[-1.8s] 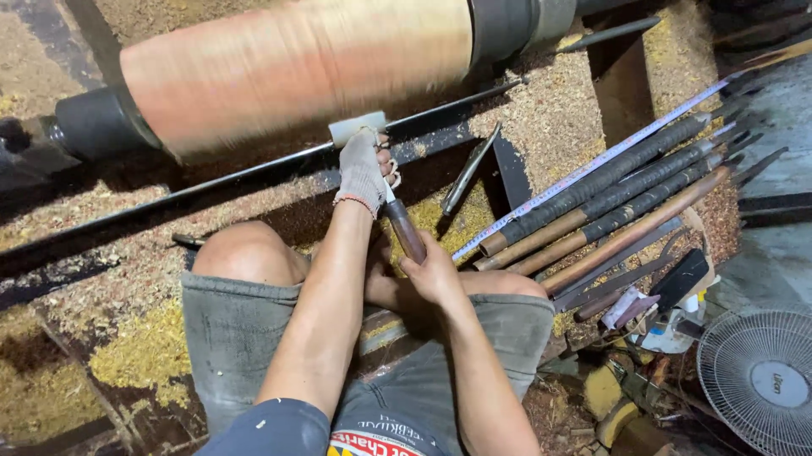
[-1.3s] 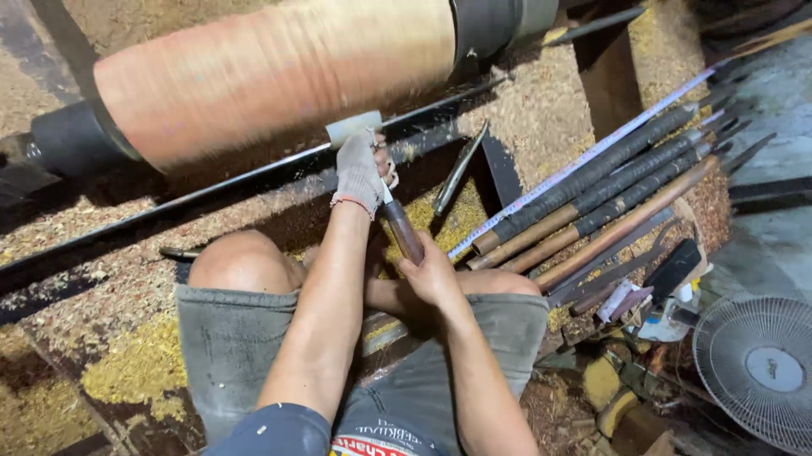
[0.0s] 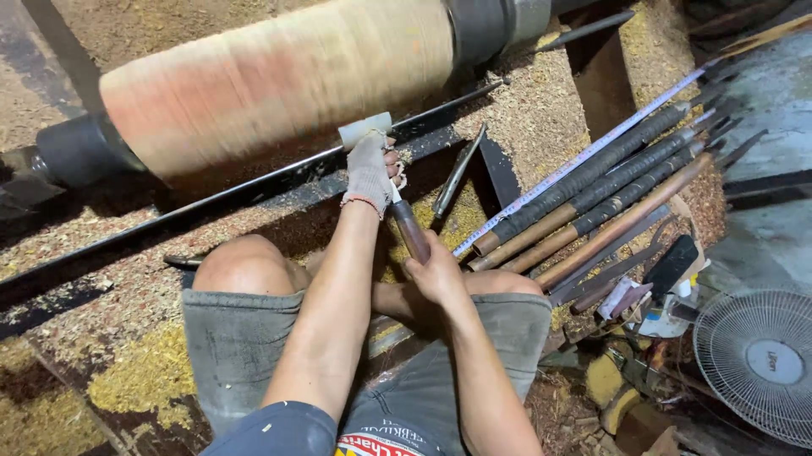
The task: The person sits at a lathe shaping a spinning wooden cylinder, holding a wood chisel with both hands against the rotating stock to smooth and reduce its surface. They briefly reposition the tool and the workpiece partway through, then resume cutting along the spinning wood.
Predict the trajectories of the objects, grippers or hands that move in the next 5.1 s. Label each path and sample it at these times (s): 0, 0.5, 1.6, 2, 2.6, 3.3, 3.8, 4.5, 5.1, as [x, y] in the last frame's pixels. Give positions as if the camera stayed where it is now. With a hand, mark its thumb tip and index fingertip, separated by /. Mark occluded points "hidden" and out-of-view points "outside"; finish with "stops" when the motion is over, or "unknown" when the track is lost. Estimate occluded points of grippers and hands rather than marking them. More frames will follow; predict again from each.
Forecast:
wide-bladed chisel with wooden handle: [395, 194] [388, 197] [372, 199] [368, 201] [368, 199] [411, 192] [415, 191] [406, 194] [395, 195]
left hand: [383, 137]/[390, 140] [373, 140]/[381, 141] [353, 142]/[361, 145] [349, 143]/[357, 147] [349, 141]/[358, 145] [400, 131]/[409, 138] [405, 129]/[412, 136] [391, 132]/[402, 138] [379, 135]/[389, 140]
right hand: [410, 258]/[420, 232] [406, 260]/[417, 233] [393, 263]/[401, 235] [388, 265]/[396, 237] [388, 263]/[396, 233] [423, 257]/[433, 229] [425, 255]/[436, 229] [421, 255]/[432, 230] [411, 260]/[420, 235]

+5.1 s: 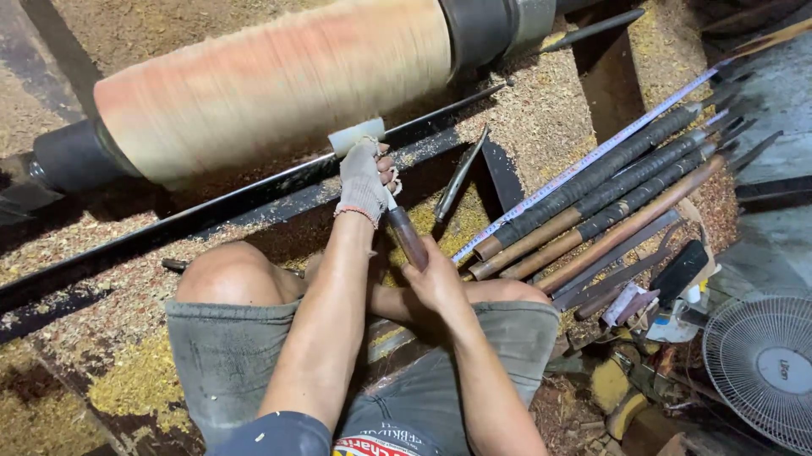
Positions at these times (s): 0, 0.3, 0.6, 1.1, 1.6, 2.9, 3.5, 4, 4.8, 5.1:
wide-bladed chisel with wooden handle: [390, 201] [386, 204] [384, 205] [407, 196] [406, 193] [413, 195] [412, 197] [420, 193] [427, 189] [429, 186]
left hand: [373, 142]/[384, 147] [366, 143]/[378, 149] [369, 147]/[376, 150] [395, 135]/[405, 141] [395, 135]/[403, 139] [407, 136]/[415, 141] [403, 137]/[411, 143] [410, 133]/[420, 139] stops
right hand: [405, 267]/[415, 242] [403, 268]/[410, 240] [405, 270]/[413, 239] [417, 259]/[427, 235] [415, 257]/[426, 235] [419, 259]/[434, 232] [422, 257]/[434, 232] [424, 257]/[439, 229] [434, 252]/[451, 230] [438, 254]/[442, 231]

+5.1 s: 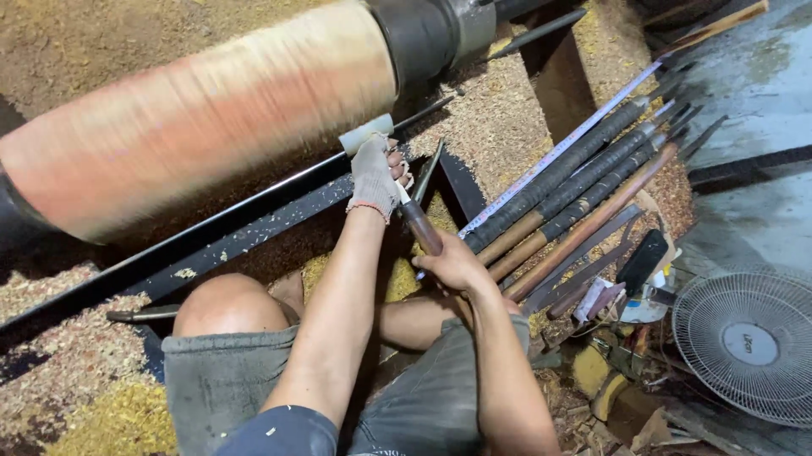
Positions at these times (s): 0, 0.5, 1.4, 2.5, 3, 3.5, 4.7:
left hand: [381, 136]/[392, 143] [378, 136]/[390, 140] [385, 140]/[393, 144] [383, 136]/[393, 140] [395, 129]/[403, 138] stops

